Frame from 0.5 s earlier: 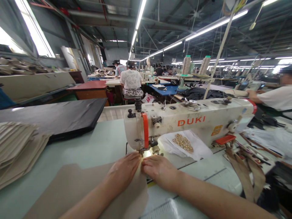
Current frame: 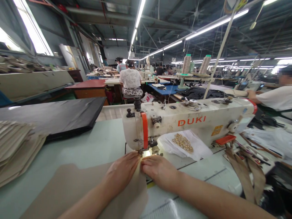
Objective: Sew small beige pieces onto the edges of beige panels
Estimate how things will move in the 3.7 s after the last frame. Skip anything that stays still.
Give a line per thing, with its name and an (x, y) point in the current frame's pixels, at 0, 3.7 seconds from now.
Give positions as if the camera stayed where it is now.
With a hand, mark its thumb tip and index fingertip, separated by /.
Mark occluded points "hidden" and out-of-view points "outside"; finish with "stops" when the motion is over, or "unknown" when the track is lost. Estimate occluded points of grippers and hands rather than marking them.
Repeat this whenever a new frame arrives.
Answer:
beige fabric panel: (87, 192) (70, 120)
left hand: (139, 161)/(143, 162) outside/(107, 200)
right hand: (143, 175)/(143, 174) (144, 185)/(141, 188)

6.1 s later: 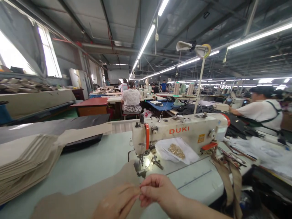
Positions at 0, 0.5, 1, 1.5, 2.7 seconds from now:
beige fabric panel: (87, 202) (104, 190) (115, 179) (114, 179) (94, 195)
small beige fabric strip: (139, 191) (131, 178) hidden hidden (137, 172)
small gold metal ring: hidden hidden hidden (170, 144) (142, 169)
right hand: (138, 190)/(139, 190) (161, 166)/(159, 169) (168, 150)/(169, 152) (169, 146)/(168, 146) (143, 173)/(145, 169)

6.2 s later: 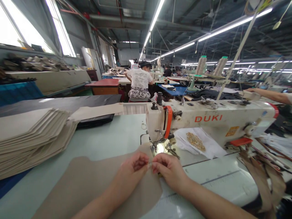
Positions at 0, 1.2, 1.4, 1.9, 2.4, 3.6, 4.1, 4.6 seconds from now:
beige fabric panel: (100, 186) (100, 186) (100, 186) (100, 186) (100, 186) outside (92, 217) (94, 216)
left hand: (149, 166)/(149, 164) (149, 163)/(149, 168) (149, 164)/(149, 169) (149, 169)/(148, 170) (149, 170)/(147, 170) (140, 180)/(145, 163) (148, 163)/(150, 168) (147, 163)/(150, 168)

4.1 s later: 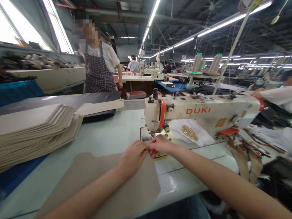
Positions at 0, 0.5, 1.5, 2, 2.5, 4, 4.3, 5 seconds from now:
beige fabric panel: (103, 182) (104, 183) (109, 176) (111, 172) (112, 168) (109, 173) (116, 166) (121, 153)
small beige fabric strip: (149, 148) (149, 147) (152, 150) (151, 149) (152, 148) (149, 148) (152, 144) (154, 139)
left hand: (146, 149)/(148, 153) (145, 149)/(148, 154) (146, 149)/(147, 154) (147, 148)/(149, 153) (150, 146)/(150, 151) (148, 149)/(152, 150) (151, 145)/(155, 145) (154, 140)/(155, 141)
right hand: (150, 150)/(149, 150) (150, 149)/(150, 150) (152, 163)/(154, 161) (151, 163)/(151, 164) (151, 163)/(151, 164) (151, 157)/(151, 157) (154, 152)/(153, 153) (155, 148)/(155, 147)

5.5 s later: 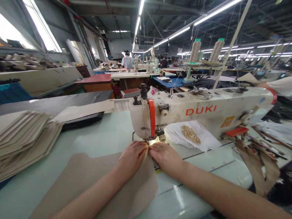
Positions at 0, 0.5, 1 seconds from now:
right hand: (151, 157)/(150, 157) (150, 164)/(149, 163) (149, 162)/(148, 160)

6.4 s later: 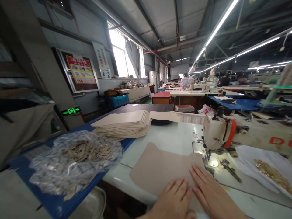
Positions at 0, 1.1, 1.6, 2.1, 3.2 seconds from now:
beige fabric panel: (164, 172) (163, 169) (166, 167) (172, 168) (168, 159)
small beige fabric strip: hidden hidden hidden (173, 151) (201, 158)
right hand: (193, 189)/(190, 171) (190, 188)/(191, 166) (191, 186)/(191, 162) (190, 187)/(192, 162) (202, 156)/(204, 160)

